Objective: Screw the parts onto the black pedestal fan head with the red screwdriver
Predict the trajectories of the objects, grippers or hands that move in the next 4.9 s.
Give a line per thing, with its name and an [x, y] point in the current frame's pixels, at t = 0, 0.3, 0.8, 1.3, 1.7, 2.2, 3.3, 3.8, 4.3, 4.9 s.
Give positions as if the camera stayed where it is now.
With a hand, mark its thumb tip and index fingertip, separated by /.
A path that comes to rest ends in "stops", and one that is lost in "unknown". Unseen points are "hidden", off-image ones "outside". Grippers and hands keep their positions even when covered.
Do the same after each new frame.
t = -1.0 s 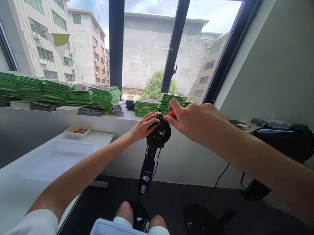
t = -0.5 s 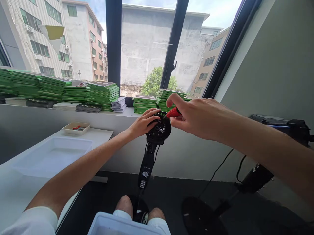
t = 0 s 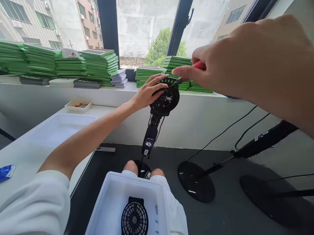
left hand: [164, 89]/[168, 86] [163, 90]/[169, 86] [166, 90]/[172, 86] [168, 92]/[173, 87] [168, 90]/[173, 87] [169, 91]/[175, 88] [170, 89]/[173, 86] stops
right hand: [179, 70]/[206, 61] [178, 67]/[203, 61] [185, 65]/[195, 58] [187, 70]/[193, 62] [186, 73]/[194, 70] [188, 75]/[193, 73] [189, 69]/[194, 65] [189, 65]/[202, 65] [186, 79]/[187, 66] [184, 65]/[202, 70]

